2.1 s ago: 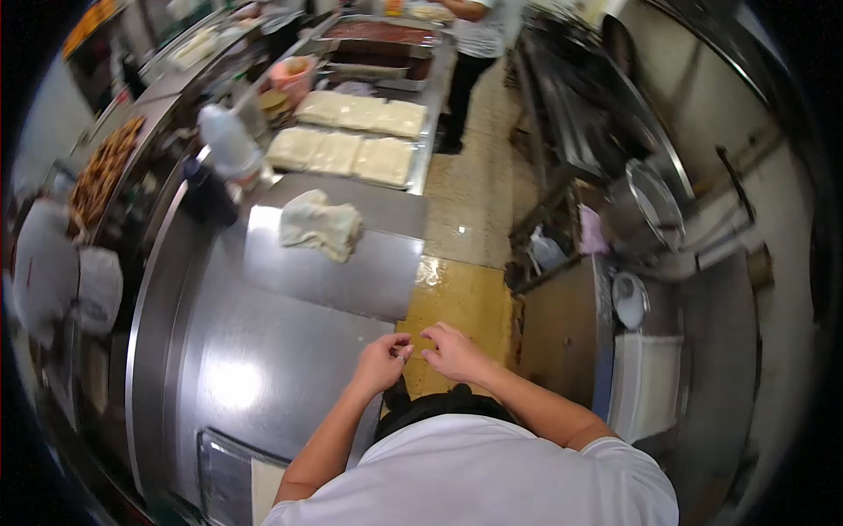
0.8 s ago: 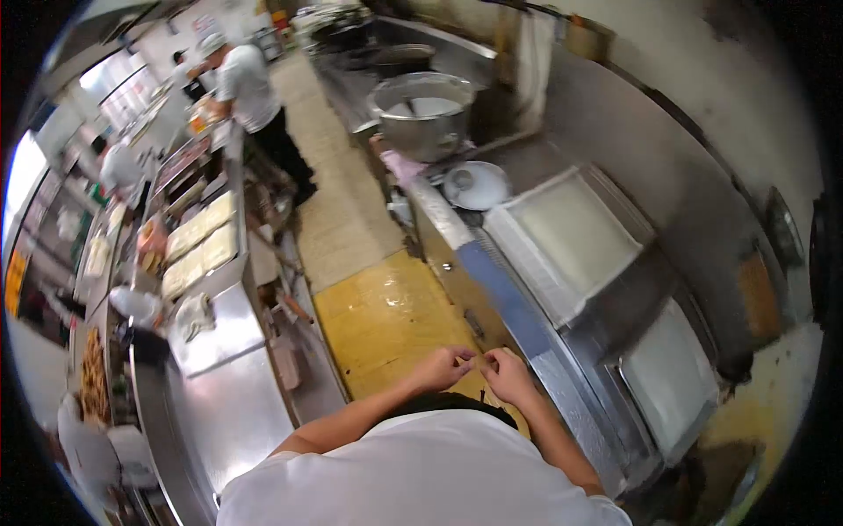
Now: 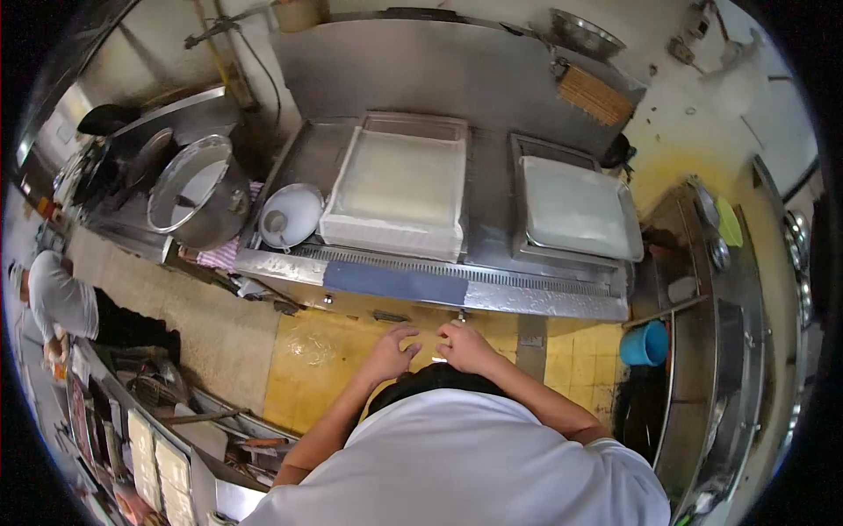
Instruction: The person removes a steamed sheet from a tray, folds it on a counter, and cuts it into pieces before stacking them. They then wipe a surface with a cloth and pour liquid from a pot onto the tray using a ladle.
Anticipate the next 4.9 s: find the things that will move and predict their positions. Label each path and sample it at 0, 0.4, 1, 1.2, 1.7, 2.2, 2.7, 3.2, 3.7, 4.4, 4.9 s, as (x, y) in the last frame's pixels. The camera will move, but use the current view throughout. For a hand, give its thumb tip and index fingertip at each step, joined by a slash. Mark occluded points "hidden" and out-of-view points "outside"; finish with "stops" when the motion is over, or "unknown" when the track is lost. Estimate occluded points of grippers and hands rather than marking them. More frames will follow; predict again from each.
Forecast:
white steaming cloth: (399, 187) (399, 187) (399, 187) (399, 187) (399, 187) (403, 197) (403, 185) (396, 182) (289, 331) outside outside
steamed rice sheet: (402, 179) (402, 179) (402, 179) (402, 179) (402, 179) (403, 194) (401, 191) (403, 185) (295, 331) outside outside
left hand: (419, 345)/(416, 332) (428, 342)/(425, 330) (472, 278)/(467, 271) (474, 267)/(468, 263) (386, 173)/(384, 172) (352, 125)/(350, 126) (346, 123)/(346, 120) (258, 185)/(259, 187) (188, 479)/(191, 479) unknown
right hand: (439, 348)/(440, 335) (444, 348)/(447, 336) (520, 245)/(530, 229) (528, 246)/(536, 242) (484, 171)/(491, 164) (464, 142)/(467, 140) (468, 131)/(470, 131) (475, 117)/(477, 113) (309, 167)/(306, 163) unknown

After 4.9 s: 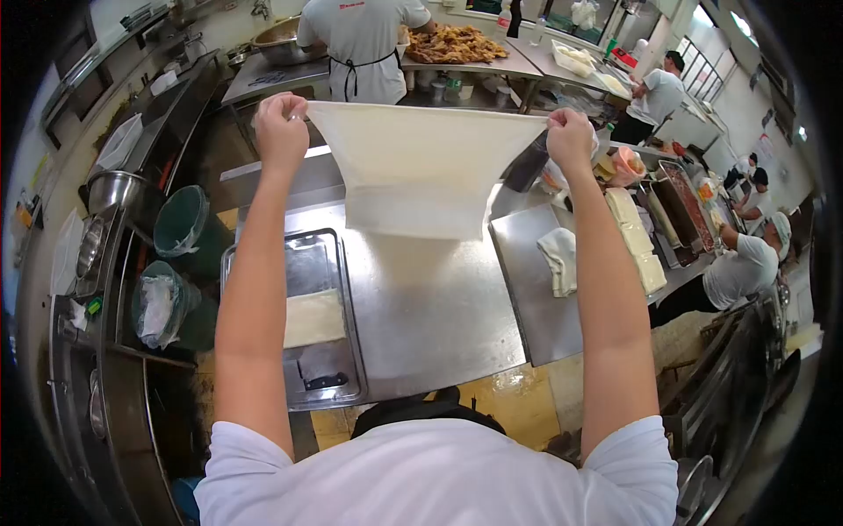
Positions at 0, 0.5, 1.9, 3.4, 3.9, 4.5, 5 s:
white steaming cloth: (421, 168) (429, 259) (428, 275) (427, 291) (423, 290) (429, 297) (443, 311)
steamed rice sheet: (421, 160) (433, 269) (425, 248) stops
left hand: (301, 105)/(299, 106) (349, 338)/(346, 333) (374, 237)/(363, 222) (374, 271)/(376, 255) (368, 265)/(369, 258) (377, 295)/(373, 294) (454, 364)/(448, 351)
right hand: (550, 120)/(550, 120) (536, 315)/(536, 313) (463, 221)/(472, 208) (418, 222)/(431, 202) (370, 223)/(382, 196) (488, 280)/(481, 271) (488, 368)/(488, 345)

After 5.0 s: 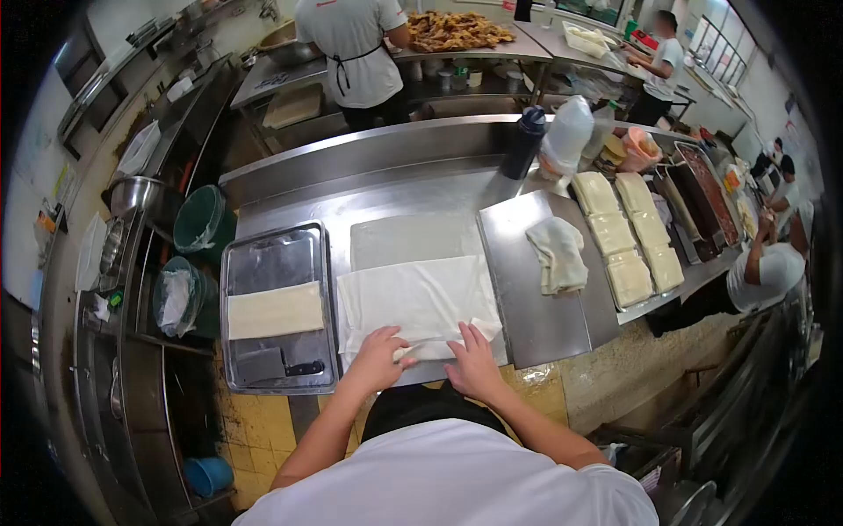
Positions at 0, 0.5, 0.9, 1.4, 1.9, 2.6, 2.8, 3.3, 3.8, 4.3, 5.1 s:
left hand: (411, 362)/(407, 347) (431, 389)/(434, 376) (416, 460)/(428, 451) outside outside outside outside outside outside outside unknown
right hand: (450, 368)/(452, 344) (458, 391)/(470, 375) (422, 467)/(439, 462) outside outside outside outside outside outside outside unknown

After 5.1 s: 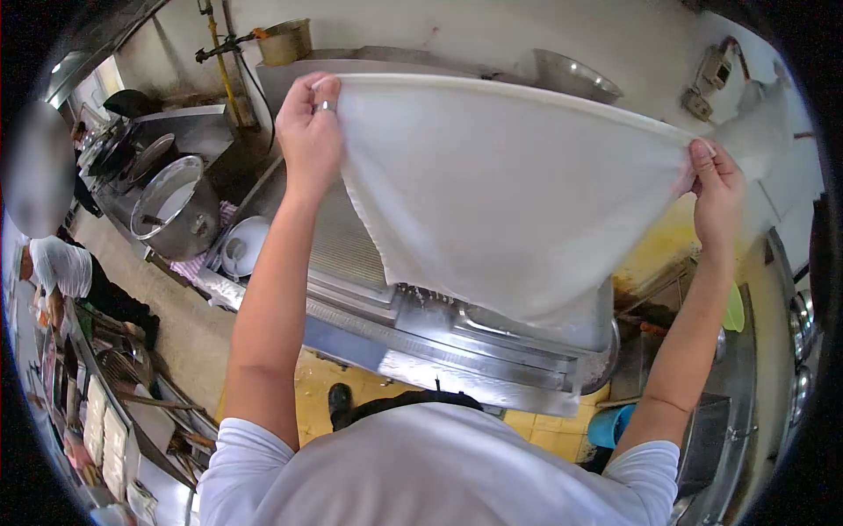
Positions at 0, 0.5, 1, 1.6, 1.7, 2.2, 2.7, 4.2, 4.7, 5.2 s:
white steaming cloth: (507, 197) (272, 171) (234, 172) (317, 267) (319, 263) (335, 236) (350, 229) (324, 206) (331, 215) (345, 230)
left hand: (331, 79)/(336, 80) (188, 107)/(193, 105) (169, 117)/(174, 116) (277, 229)/(277, 229) (282, 224)/(281, 223) (308, 182)/(305, 182) (322, 165)/(321, 165) (311, 177)/(321, 166) (276, 253)/(283, 247) (312, 242)/(316, 234)
right hand: (697, 141)/(684, 142) (432, 102)/(437, 113) (343, 98)/(358, 110) (404, 268)/(407, 269) (404, 260)/(410, 261) (423, 215)/(429, 217) (436, 199)/(444, 200) (269, 254)/(273, 253) (326, 271)/(331, 273) (399, 227)/(409, 225)

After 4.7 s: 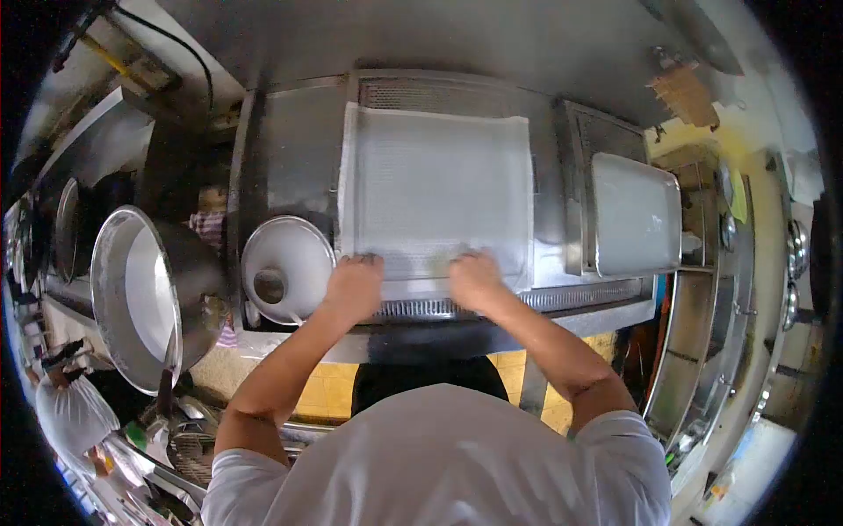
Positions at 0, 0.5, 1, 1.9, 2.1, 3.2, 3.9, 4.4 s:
left hand: (370, 287)/(373, 271) (449, 267)/(447, 251) (439, 318)/(436, 308) (352, 343)/(348, 330) (353, 350)/(348, 338) (517, 333)/(515, 320) (445, 333)/(440, 327) (216, 422)/(203, 413)
right hand: (459, 281)/(459, 275) (531, 191)/(534, 181) (507, 123)/(516, 113) (384, 257)/(386, 261) (370, 269)/(374, 275) (609, 257)/(612, 250) (459, 333)/(463, 322) (190, 439)/(142, 432)

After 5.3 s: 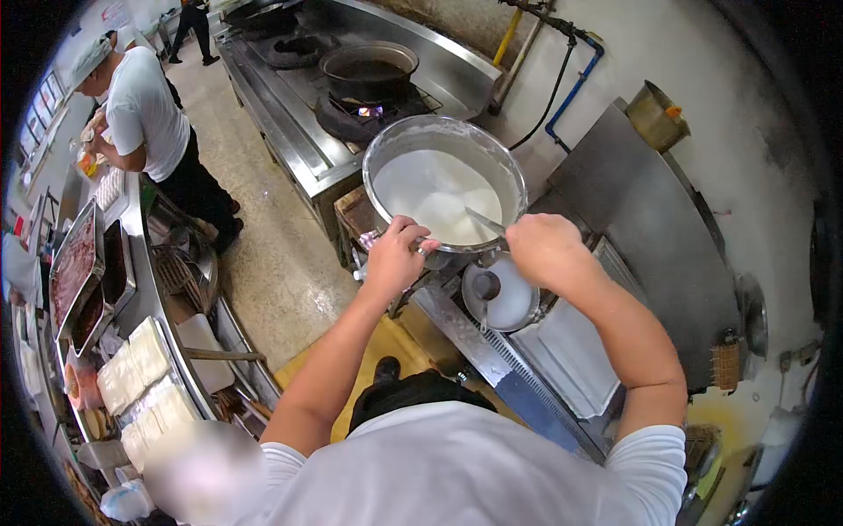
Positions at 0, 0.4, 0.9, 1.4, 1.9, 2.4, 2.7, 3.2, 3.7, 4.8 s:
metal ladle with wooden handle: (487, 224) (464, 238) (489, 212) (457, 234) (498, 225) (473, 236) (489, 230) (517, 226) (529, 243) (438, 129)
small metal strainer: (486, 285) (486, 285) (486, 285) (486, 285) (486, 285) (486, 285) (486, 285) (486, 285) hidden (557, 214)
left hand: (436, 242)/(426, 235) (433, 243)/(424, 235) (432, 243)/(423, 234) (432, 242)/(423, 234) (433, 243)/(423, 236) (436, 241)/(426, 237) (442, 244)/(431, 237) (455, 247)/(451, 242) (551, 273)/(555, 262) (440, 116)/(441, 107)
right hand: (526, 252)/(525, 252) (508, 259)/(507, 258) (526, 247)/(531, 244) (492, 249)/(498, 254) (539, 247)/(542, 254) (492, 244)/(504, 260) (510, 257)/(513, 277) (540, 291)/(536, 288) (579, 285)/(559, 283) (548, 236)/(542, 239)

